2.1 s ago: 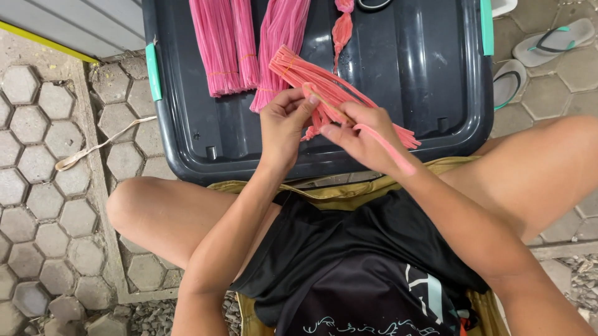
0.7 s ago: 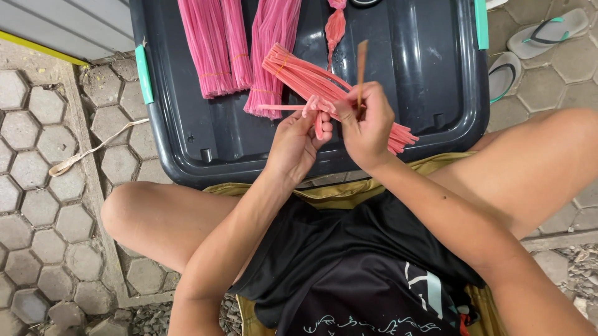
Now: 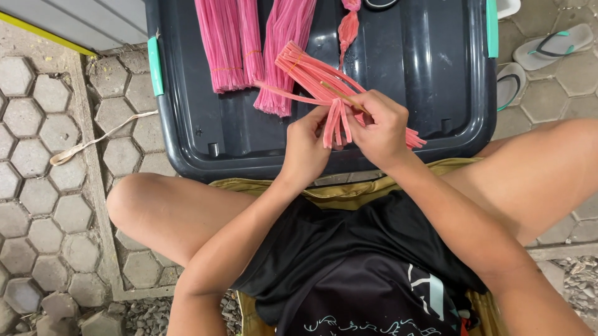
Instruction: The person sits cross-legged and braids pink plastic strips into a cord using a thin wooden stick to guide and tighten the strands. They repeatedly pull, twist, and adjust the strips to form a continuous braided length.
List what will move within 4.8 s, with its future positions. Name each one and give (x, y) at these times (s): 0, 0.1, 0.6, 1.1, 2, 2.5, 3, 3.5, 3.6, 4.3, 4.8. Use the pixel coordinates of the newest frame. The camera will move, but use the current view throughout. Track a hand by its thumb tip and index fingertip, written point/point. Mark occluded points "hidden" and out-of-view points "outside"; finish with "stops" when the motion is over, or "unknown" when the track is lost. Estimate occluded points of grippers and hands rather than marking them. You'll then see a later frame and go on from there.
thin wooden stick: (349, 102) (346, 102) (353, 143) (354, 117) (424, 42) (437, 44) (421, 44) (451, 42) (453, 40) (339, 117) (345, 126)
small tied bunch of coral strips: (336, 118) (338, 120) (329, 136) (325, 121) (323, 105) (349, 136) (348, 138) (356, 130) (370, 138) (337, 98) (335, 111)
left hand: (336, 118)/(345, 114) (339, 122)/(347, 126) (332, 127)/(355, 136) (322, 116)/(336, 121) (319, 100)/(321, 117) (347, 140)/(332, 149) (346, 144)/(330, 153) (381, 153)/(363, 132) (382, 142)/(371, 142) (328, 104)/(333, 118) (330, 109)/(335, 126)
right hand: (345, 101)/(343, 102) (349, 104)/(335, 98) (349, 123)/(344, 127) (342, 123)/(335, 111) (444, 78)/(399, 62) (397, 75)/(394, 73) (385, 88)/(385, 87) (423, 39)/(422, 57) (425, 43)/(424, 62) (339, 101)/(331, 93) (345, 109)/(334, 96)

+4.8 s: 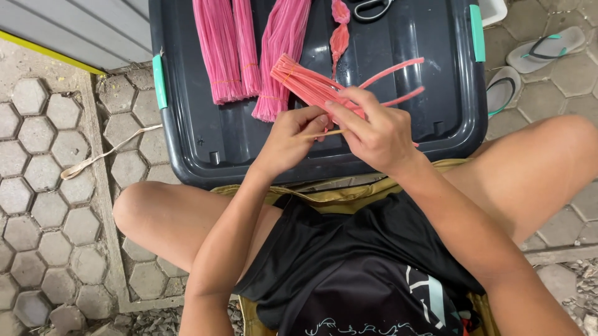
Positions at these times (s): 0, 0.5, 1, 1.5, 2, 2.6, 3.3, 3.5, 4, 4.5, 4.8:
thin wooden stick: (340, 132) (345, 146) (349, 160) (354, 153) (365, 96) (345, 127) (319, 107) (341, 83) (334, 103) (332, 90) (331, 83)
small tied bunch of coral strips: (331, 118) (336, 119) (327, 133) (334, 133) (339, 122) (323, 127) (282, 106) (264, 107) (280, 115) (284, 112) (323, 132)
left hand: (325, 116)/(331, 132) (323, 124)/(323, 127) (326, 137)/(329, 137) (332, 136)/(335, 128) (321, 120)/(334, 115) (317, 120)/(321, 116) (277, 88)/(279, 89) (250, 84)/(251, 86) (269, 97)/(271, 99) (276, 96)/(278, 98) (318, 131)/(328, 132)
right hand: (340, 116)/(329, 104) (338, 124)/(356, 129) (338, 128)/(342, 128) (346, 123)/(341, 127) (348, 125)/(346, 124) (342, 139)/(341, 126) (318, 121)/(319, 131) (351, 95)/(338, 100) (344, 108)/(337, 123) (337, 127)/(334, 144) (335, 123)/(332, 124)

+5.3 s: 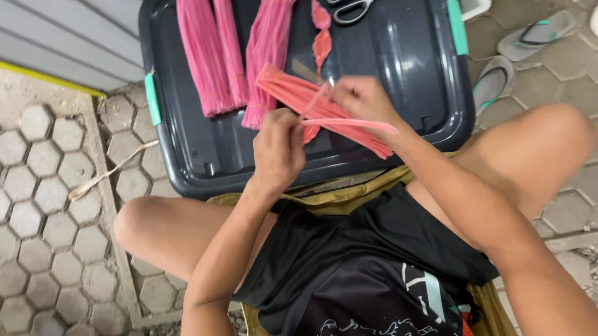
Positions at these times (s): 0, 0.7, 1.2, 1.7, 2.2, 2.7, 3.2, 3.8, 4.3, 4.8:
thin wooden stick: (316, 79) (320, 88) (322, 95) (324, 115) (326, 138) (338, 146) (335, 130) (334, 134) (345, 140) (350, 141)
small tied bunch of coral strips: (303, 121) (320, 132) (323, 114) (298, 119) (325, 150) (328, 138) (321, 127) (317, 129) (326, 143) (325, 151)
left hand: (299, 124)/(299, 120) (320, 127)/(319, 129) (317, 127)/(318, 126) (296, 114)/(305, 120) (309, 141)/(310, 138) (315, 127)/(325, 136) (317, 123)/(315, 128) (312, 126)/(310, 139) (335, 145)/(330, 151) (286, 115)/(288, 95)
right hand: (331, 91)/(329, 100) (335, 153)/(339, 158) (340, 101)/(333, 109) (342, 129)/(342, 148) (344, 148)/(343, 170) (341, 139)/(345, 160) (335, 135)/(331, 140) (336, 130)/(332, 131) (331, 137)/(329, 142) (344, 137)/(333, 144)

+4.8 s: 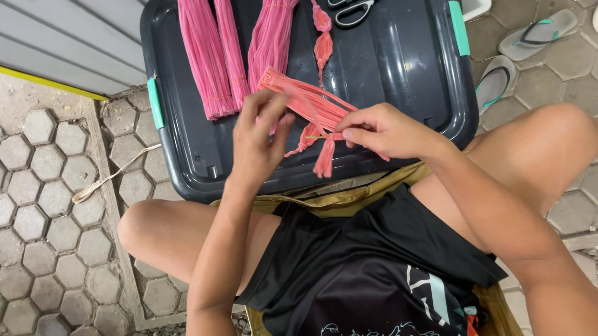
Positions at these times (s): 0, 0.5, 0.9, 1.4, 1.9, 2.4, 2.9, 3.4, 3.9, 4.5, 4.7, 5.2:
thin wooden stick: (353, 138) (355, 150) (351, 178) (393, 101) (395, 113) (397, 127) (399, 142) (377, 124) (376, 132) (382, 141) (378, 191) (352, 142)
small tied bunch of coral strips: (328, 149) (334, 166) (333, 196) (358, 100) (331, 126) (333, 140) (343, 127) (337, 112) (329, 118) (335, 152) (354, 209) (328, 144)
left hand: (288, 112)/(290, 92) (286, 127)/(306, 118) (277, 110)/(288, 102) (335, 166)/(339, 168) (293, 162)/(303, 163) (295, 154)/(303, 158) (301, 158)/(304, 161) (315, 156)/(317, 157) (309, 151)/(312, 151) (324, 164)/(310, 171) (347, 216)/(341, 235) (318, 136)/(321, 140)
right hand: (347, 135)/(336, 142) (335, 151)/(329, 159) (330, 188)/(326, 194) (364, 97)/(367, 99) (340, 148)/(335, 136) (350, 171)/(347, 160) (354, 157)/(358, 143) (351, 117)/(343, 113) (335, 129)/(333, 128) (339, 151)/(351, 156) (355, 211)/(364, 209) (327, 147)/(331, 148)

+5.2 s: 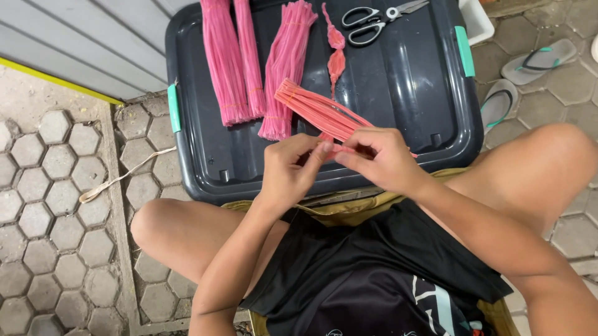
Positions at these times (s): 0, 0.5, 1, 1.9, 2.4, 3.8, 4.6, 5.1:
thin wooden stick: (363, 151) (359, 145) (363, 124) hidden hidden (366, 120) (322, 81) (350, 100)
small tied bunch of coral strips: (340, 151) (346, 149) (337, 121) (346, 118) (336, 129) (348, 144) (325, 124) (334, 140)
left hand: (332, 143)/(333, 146) (321, 137)/(329, 137) (387, 169)/(393, 157) (440, 228)/(464, 217) (328, 134)/(335, 118) (341, 135)/(342, 131) (309, 116)/(317, 123) (325, 128)/(327, 138)
right hand: (338, 155)/(342, 155) (334, 152)/(335, 162) (353, 128)/(347, 134) (353, 132)/(347, 136) (352, 148)/(352, 148) (347, 126)/(347, 128) (341, 132)/(340, 128) (354, 133)/(360, 141)

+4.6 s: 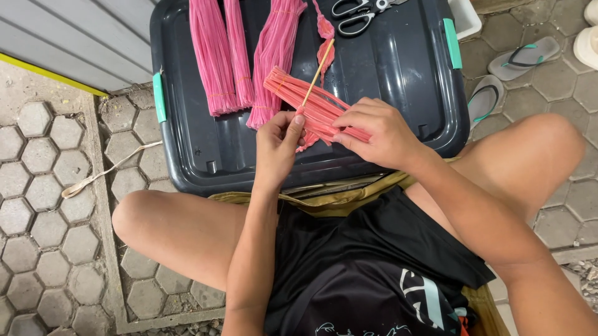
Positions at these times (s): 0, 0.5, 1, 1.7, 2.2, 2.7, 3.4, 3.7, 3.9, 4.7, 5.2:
thin wooden stick: (314, 80) (343, 101) (327, 88) (308, 86) (314, 105) (300, 91) (282, 83) (276, 84) (277, 84) (257, 88) (268, 84)
small tied bunch of coral strips: (318, 125) (327, 141) (323, 126) (319, 118) (332, 134) (321, 118) (316, 106) (314, 104) (316, 106) (297, 100) (312, 105)
left hand: (301, 116)/(309, 124) (317, 129)/(319, 140) (310, 117)/(316, 124) (308, 124)/(306, 120) (322, 136)/(325, 130) (308, 123)/(312, 124) (304, 110)/(306, 111) (302, 111)/(303, 110) (306, 112)/(305, 109) (286, 108)/(287, 107) (298, 111)/(298, 108)
right hand: (334, 133)/(333, 129) (347, 134)/(353, 142) (343, 104)/(346, 114) (341, 121)/(342, 129) (352, 112)/(365, 124) (345, 107)/(352, 118) (343, 114)/(339, 121) (337, 114)/(338, 99) (339, 112)/(339, 110) (316, 136)/(328, 151) (341, 112)/(339, 109)

